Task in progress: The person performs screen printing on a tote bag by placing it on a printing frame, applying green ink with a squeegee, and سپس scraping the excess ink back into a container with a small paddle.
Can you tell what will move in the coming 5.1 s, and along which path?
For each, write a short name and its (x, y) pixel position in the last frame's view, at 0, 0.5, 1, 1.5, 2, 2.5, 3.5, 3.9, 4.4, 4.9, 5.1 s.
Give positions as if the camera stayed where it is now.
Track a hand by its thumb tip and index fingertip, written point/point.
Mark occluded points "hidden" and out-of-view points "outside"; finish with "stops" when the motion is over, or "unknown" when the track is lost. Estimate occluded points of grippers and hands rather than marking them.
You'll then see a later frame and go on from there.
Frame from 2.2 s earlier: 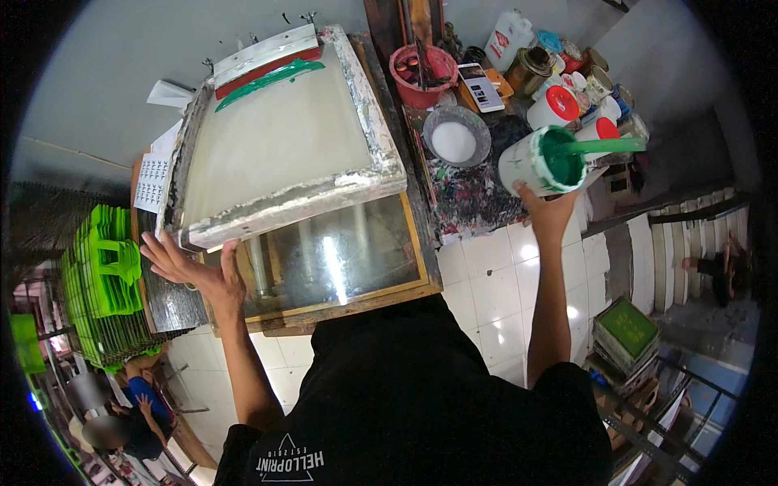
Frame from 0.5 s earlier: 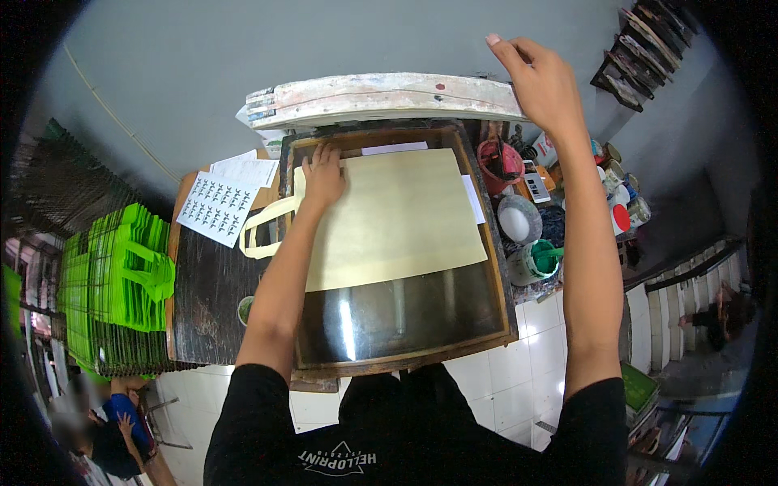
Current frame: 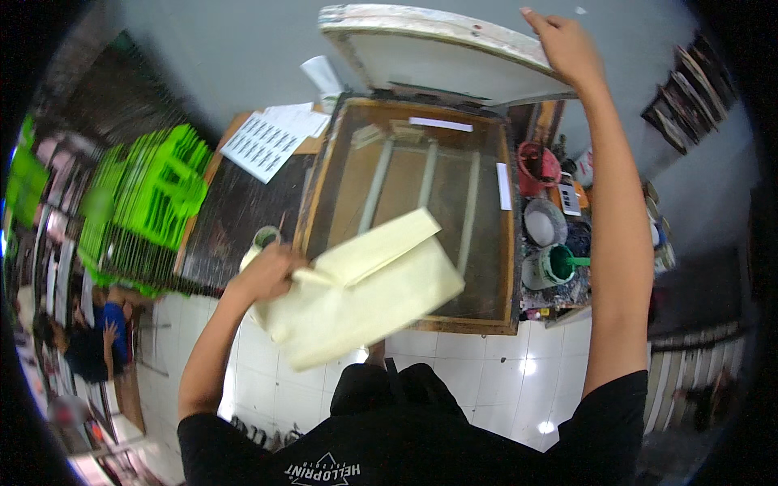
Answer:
screen printing frame: (450, 58) (449, 82) (443, 79) (432, 66) (443, 55) (449, 42) (462, 42) (464, 43) (461, 45) stops
cream tote bag: (359, 292) (269, 391) (310, 436) (363, 222) (391, 215) (389, 213) (405, 193) (405, 193) (411, 189) stops
left hand: (293, 277)/(306, 265) (229, 420)/(223, 407) (242, 425)/(234, 411) (327, 174)/(301, 143) (437, 254)/(433, 211) (475, 206)/(460, 164) (503, 217)/(501, 165) (488, 187)/(464, 144) (491, 184)/(458, 136) stops
right hand: (528, 12)/(547, 38) (519, 33)/(536, 49) (515, 36)/(530, 49) (515, 19)/(531, 33) (530, 8)/(548, 34) outside/(530, 15) outside/(529, 3) stops

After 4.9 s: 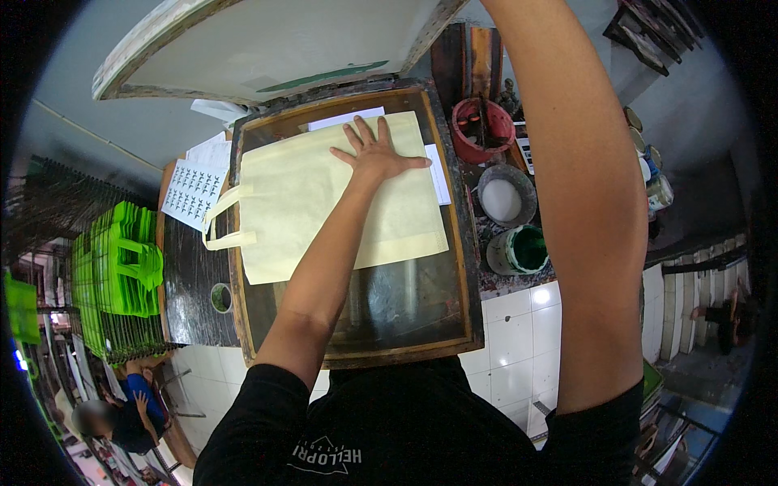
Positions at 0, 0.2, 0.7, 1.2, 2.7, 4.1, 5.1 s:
screen printing frame: (280, 46) (280, 46) (279, 45) (281, 48) (307, 46) (347, 193) (336, 194)
cream tote bag: (340, 199) (340, 199) (341, 198) (340, 200) (242, 220) stops
left hand: (430, 168)/(377, 120) (430, 167)/(378, 119) (430, 167)/(378, 118) (429, 168)/(415, 136) (395, 148)/(373, 112) (315, 307)/(333, 309) (305, 304)/(322, 335)
right hand: outside outside outside outside outside (346, 98)/(351, 85) (332, 115)/(357, 101)

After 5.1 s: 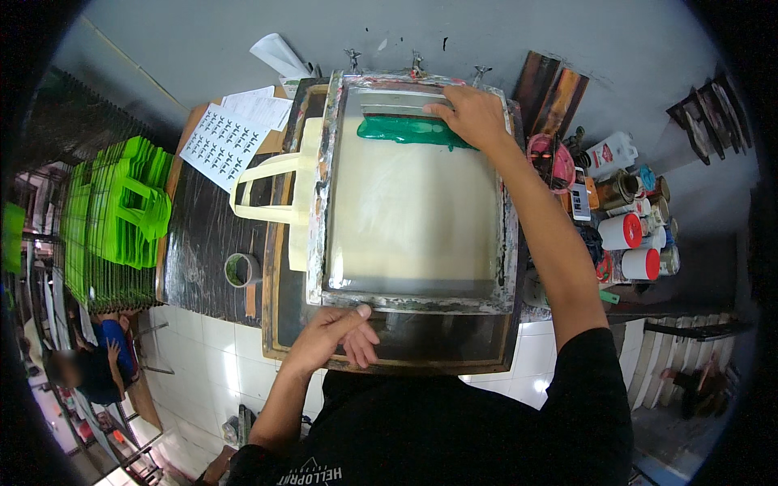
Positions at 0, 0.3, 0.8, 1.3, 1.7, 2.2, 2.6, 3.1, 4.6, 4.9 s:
screen printing frame: (413, 194) (413, 196) (413, 196) (413, 196) (413, 196) (413, 196) (413, 196) (413, 196) (457, 28) (454, 21)
cream tote bag: (301, 197) (301, 197) (301, 197) (301, 197) (301, 197) (301, 197) (301, 197) (301, 197) (398, 192) (372, 213)
metal squeegee with red blade: (404, 103) (400, 113) (411, 108) (407, 120) (406, 147) (402, 214) (403, 281) (399, 278) hidden hidden
left hand: (364, 306)/(370, 340) (360, 275)/(365, 305) (378, 113)/(375, 106) (372, 120)/(371, 112) (368, 148)/(365, 139) (363, 217)/(359, 205) (351, 285)/(360, 272) (362, 299)/(351, 254) (316, 259)/(286, 254) (278, 270)/(271, 265)
right hand: (425, 109)/(450, 102) (422, 118)/(443, 109) (440, 120)/(459, 114) (433, 127)/(455, 121) (433, 153)/(458, 146) (430, 223)/(459, 215) (438, 288)/(457, 278) (436, 287)/(455, 278) outside outside

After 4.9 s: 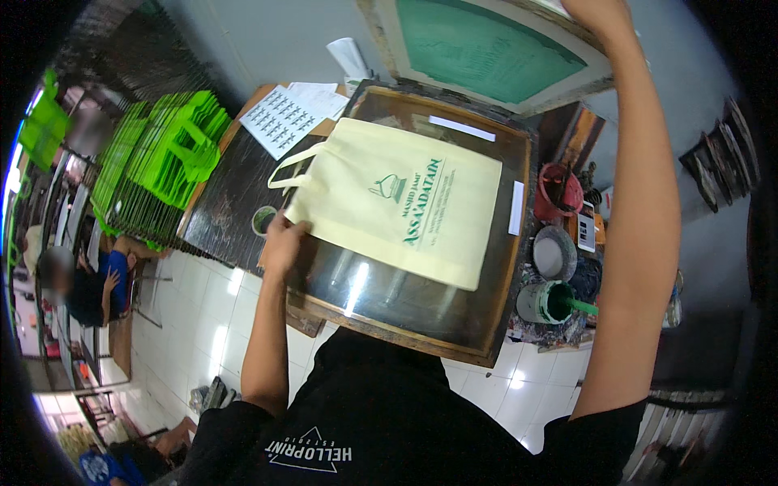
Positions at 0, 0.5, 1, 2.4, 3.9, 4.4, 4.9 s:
screen printing frame: (489, 49) (497, 36) (511, 48) (510, 54) (520, 67) (458, 150) (436, 186)
cream tote bag: (399, 200) (344, 222) (318, 223) (230, 220) (228, 211) stops
metal squeegee with red blade: hidden outside outside outside outside (498, 129) (463, 189)
left hand: (306, 220)/(300, 216) (256, 224)/(259, 218) (242, 216)/(245, 204) (185, 185)/(188, 171) (305, 340)/(298, 346) (317, 281)/(338, 275) (369, 263)/(376, 267)
right hand: outside outside outside outside (584, 9)/(607, 6) (524, 165)/(533, 154) (496, 221)/(510, 224)

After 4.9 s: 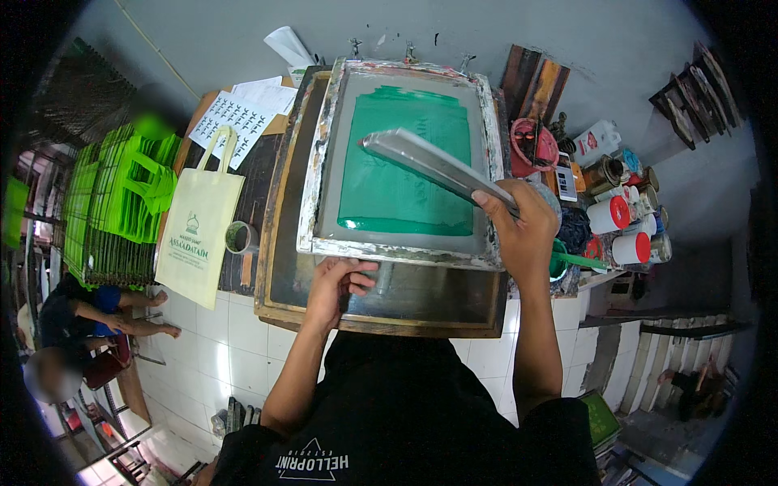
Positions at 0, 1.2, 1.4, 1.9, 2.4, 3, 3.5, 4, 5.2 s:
metal squeegee with red blade: (438, 168) (410, 208) (425, 204) (475, 169) (379, 161) (388, 171) (344, 171) (390, 163) (537, 191)
small green paddle: (580, 261) (580, 261) (580, 261) (580, 261) (564, 258) (582, 262) (582, 262) (582, 262) (592, 264)
left hand: (352, 260)/(359, 262) (397, 262)/(399, 228) (426, 232)/(424, 204) (434, 207)/(425, 198) (387, 212)/(374, 189) (388, 217)/(379, 192) (343, 210)/(326, 182) (386, 206)/(373, 177) (531, 210)/(530, 202)
right hand: (479, 197)/(494, 197) (457, 215)/(482, 206) (466, 214)/(489, 205) (606, 200)/(614, 172) (576, 263)/(579, 255) (621, 236)/(623, 230) (587, 281)/(585, 279) (608, 246)/(609, 239) (620, 275)/(622, 268)

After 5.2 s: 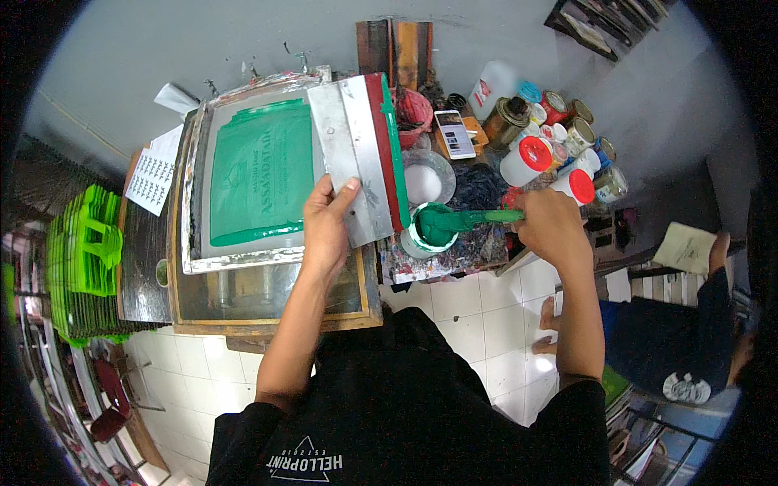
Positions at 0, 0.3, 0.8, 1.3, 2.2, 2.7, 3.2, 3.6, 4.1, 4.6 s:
metal squeegee with red blade: (359, 158) (385, 164) (394, 166) (421, 167) (410, 161) (404, 157) (390, 159) (383, 161) (403, 172) (325, 137)
small green paddle: (477, 219) (483, 225) (493, 232) (492, 222) (490, 234) (469, 213) (465, 214) (487, 224) (486, 220) (389, 136)
left hand: (354, 180)/(357, 172) (379, 179)/(382, 173) (384, 177)/(389, 170) (401, 179)/(408, 169) (394, 184)/(398, 176) (389, 183)/(391, 171) (380, 184)/(383, 172) (375, 174)/(378, 168) (389, 175)/(395, 170) (299, 139)/(316, 130)
right hand: (525, 223)/(527, 213) (536, 242)/(536, 230) (533, 256)/(536, 243) (534, 237)/(535, 223) (529, 254)/(529, 239) (505, 218)/(504, 209) (502, 217)/(501, 209) (531, 244)/(531, 232) (525, 251)/(526, 239) (423, 197)/(429, 178)

